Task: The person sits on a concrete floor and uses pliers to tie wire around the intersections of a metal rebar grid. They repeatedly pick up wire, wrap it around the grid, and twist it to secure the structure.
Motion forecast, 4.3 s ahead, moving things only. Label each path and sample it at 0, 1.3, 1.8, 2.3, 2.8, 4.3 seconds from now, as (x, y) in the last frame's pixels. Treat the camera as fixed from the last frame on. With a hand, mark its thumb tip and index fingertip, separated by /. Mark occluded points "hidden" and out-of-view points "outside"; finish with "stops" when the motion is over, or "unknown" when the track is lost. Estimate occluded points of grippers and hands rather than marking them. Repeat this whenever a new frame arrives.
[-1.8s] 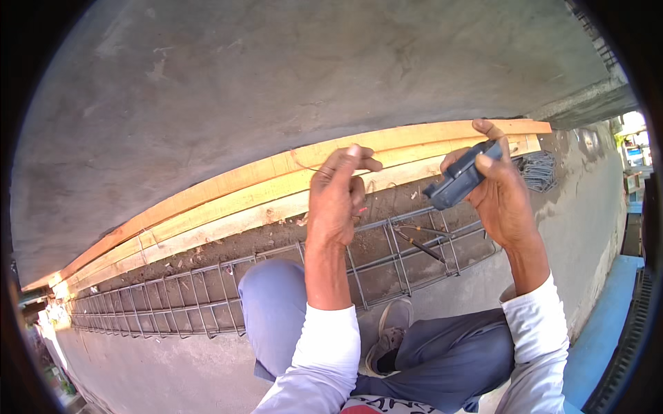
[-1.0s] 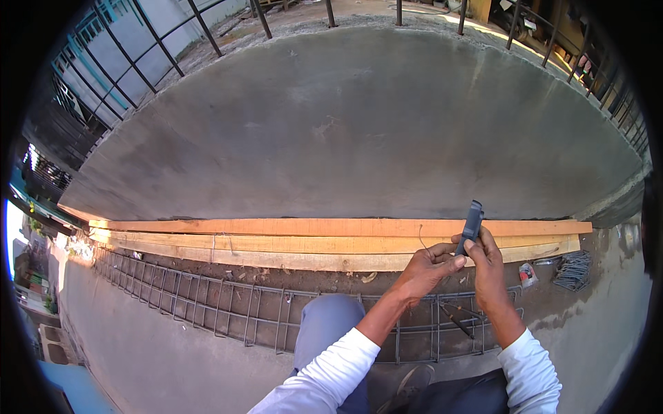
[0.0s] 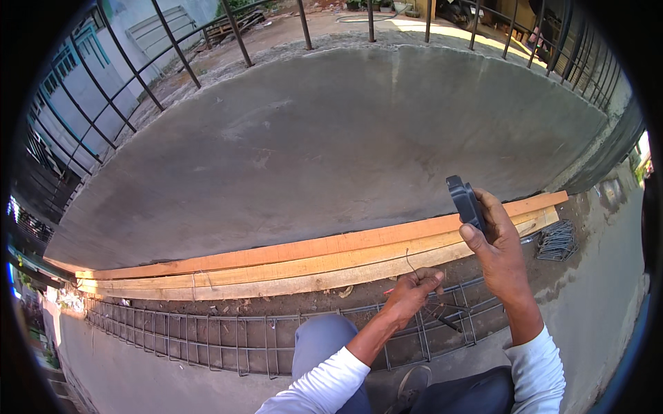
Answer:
dark mobile phone: (467, 205) (308, 40) hidden hidden hidden hidden
thin tie wire: (416, 273) (386, 258) (379, 260) (424, 279) (444, 260) (389, 359)
left hand: (441, 274)/(443, 278) (408, 258)/(416, 263) (400, 265)/(408, 268) (413, 300)/(407, 310) (417, 303)/(410, 308) (384, 339)/(377, 339)
right hand: (463, 225)/(470, 192) (268, 48)/(274, 24) (378, 266)/(381, 257) (456, 231)/(445, 230) (442, 262)/(433, 254) (389, 358)/(390, 360)

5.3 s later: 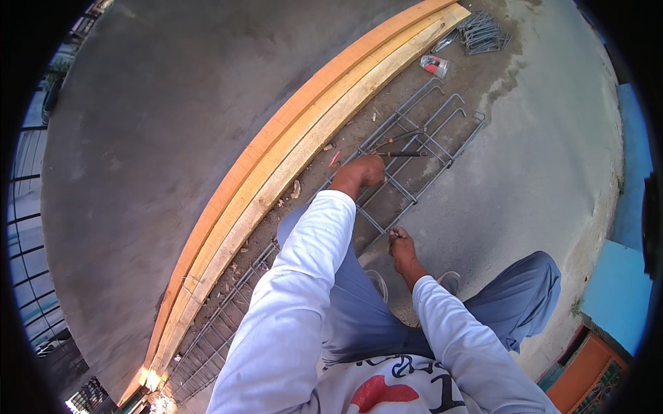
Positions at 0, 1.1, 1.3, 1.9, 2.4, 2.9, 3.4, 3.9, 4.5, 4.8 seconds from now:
thin tie wire: (394, 232) (383, 249) (385, 252) (386, 242) (391, 245) (391, 251) (387, 252) (384, 244) (389, 249) (387, 253)
left hand: (383, 182)/(375, 179) (373, 249)/(368, 249) (374, 249)/(370, 248) (365, 229)/(356, 230) (375, 233)/(372, 231) (369, 243)/(364, 236) (379, 233)/(374, 230) (391, 230)/(385, 229) (387, 232)/(379, 230) (388, 233)/(378, 232)
right hand: (390, 237)/(386, 234) (376, 234)/(378, 236) (382, 235)/(387, 231) (383, 234)/(390, 233) (385, 235)/(389, 235) (382, 234)/(381, 230) (387, 246)/(386, 243) (396, 213)/(398, 210) (401, 225)/(404, 231) (397, 228)/(406, 227)

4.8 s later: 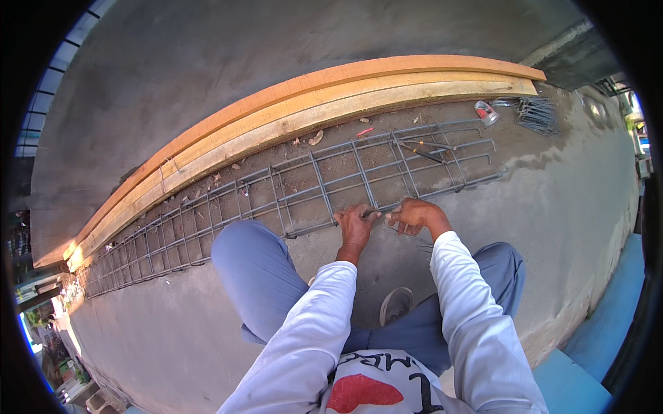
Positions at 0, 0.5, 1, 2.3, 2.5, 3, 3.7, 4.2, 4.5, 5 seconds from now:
black-handled pliers: (422, 149) (427, 143) (392, 94) (405, 217) (404, 234) (399, 243) (401, 247) (406, 246) (408, 249) (403, 243)
left hand: (379, 216)/(370, 212) (369, 193)/(362, 180) (381, 123)/(375, 112) (391, 220)/(395, 217) (392, 216)/(398, 214) (393, 213)/(394, 216) (403, 209)/(403, 219) (403, 204)/(408, 214) (405, 208)/(408, 218) (400, 211)/(402, 222)
right hand: (391, 214)/(397, 220) (436, 150)/(439, 151) (454, 139)/(443, 146) (421, 221)/(422, 208) (415, 244)/(424, 234) (397, 253)/(401, 260) (400, 265)/(414, 249) (407, 245)/(400, 254) (409, 254)/(406, 266) (401, 251)/(420, 259)

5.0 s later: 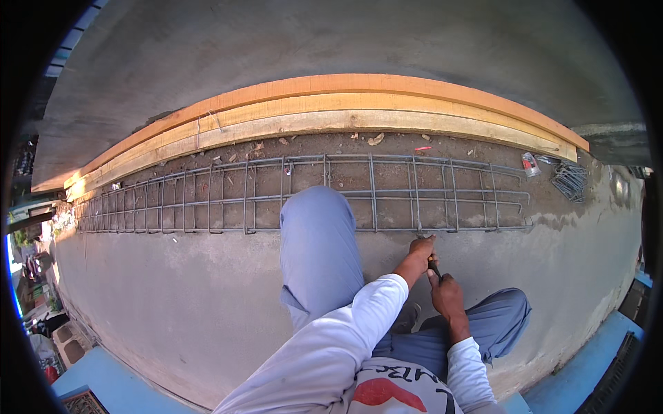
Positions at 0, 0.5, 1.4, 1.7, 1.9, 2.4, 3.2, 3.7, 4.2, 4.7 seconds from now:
thin tie wire: (421, 235) (422, 233) (414, 219) (415, 224) (416, 222) (417, 225) hidden hidden (417, 229) (416, 230)
black-handled pliers: (433, 266) (433, 272) (471, 250) (470, 241) (472, 232) (458, 213) (476, 233) (484, 237) (476, 234) (463, 238)
left hand: (435, 234)/(434, 244) (436, 236)/(432, 241) (425, 221)/(424, 226) (425, 225)/(425, 230) (429, 222)/(430, 227) (434, 228)/(432, 233) (422, 219)/(419, 225) (425, 214)/(425, 225) (430, 224)/(430, 234) (431, 230)/(430, 238)
right hand: (432, 273)/(443, 284) (431, 255)/(423, 276) (428, 238)/(417, 253) (435, 242)/(424, 257) (439, 238)/(429, 255) (442, 240)/(431, 258) (434, 249)/(436, 242) (444, 260)/(457, 242) (429, 261)/(430, 276) (428, 276)/(435, 282)

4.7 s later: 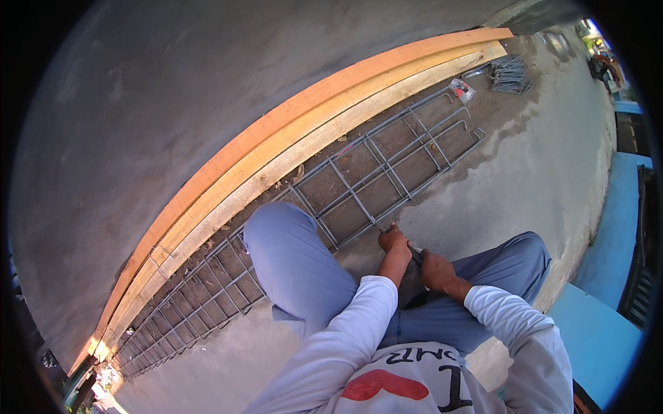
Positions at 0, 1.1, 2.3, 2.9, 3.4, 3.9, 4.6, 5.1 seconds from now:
thin tie wire: (381, 229) (380, 226) (387, 195) (288, 185) (302, 182) (283, 170) (337, 168) (337, 169)
black-handled pliers: (415, 253) (412, 251) (429, 189) stops
long rebar cage: (306, 212) (306, 212) (306, 212) (303, 222) (307, 238) (285, 250) stops
left hand: (394, 220)/(397, 227) (389, 218)/(386, 229) (381, 191)/(382, 187) (287, 186)/(286, 180) (308, 181)/(304, 179) (285, 172)/(280, 171) (342, 162)/(330, 166) (334, 162)/(329, 165)
right hand: (413, 266)/(423, 265) (418, 257)/(421, 268) (389, 202)/(384, 205) (385, 219)/(381, 213) (391, 218)/(391, 216) (367, 186)/(370, 186) (345, 175)/(346, 178) (342, 175)/(349, 175)

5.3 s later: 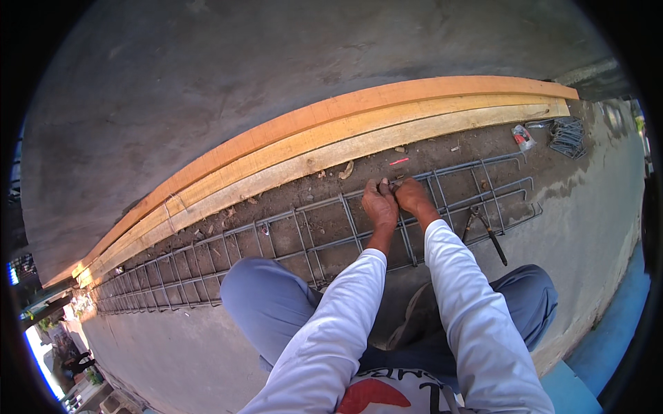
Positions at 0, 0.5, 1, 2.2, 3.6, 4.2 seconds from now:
right hand: (393, 186)/(399, 189) (391, 180)/(402, 184) (390, 181)/(402, 184) (394, 186)/(402, 187) (391, 167)/(393, 168) (404, 167)/(412, 167)

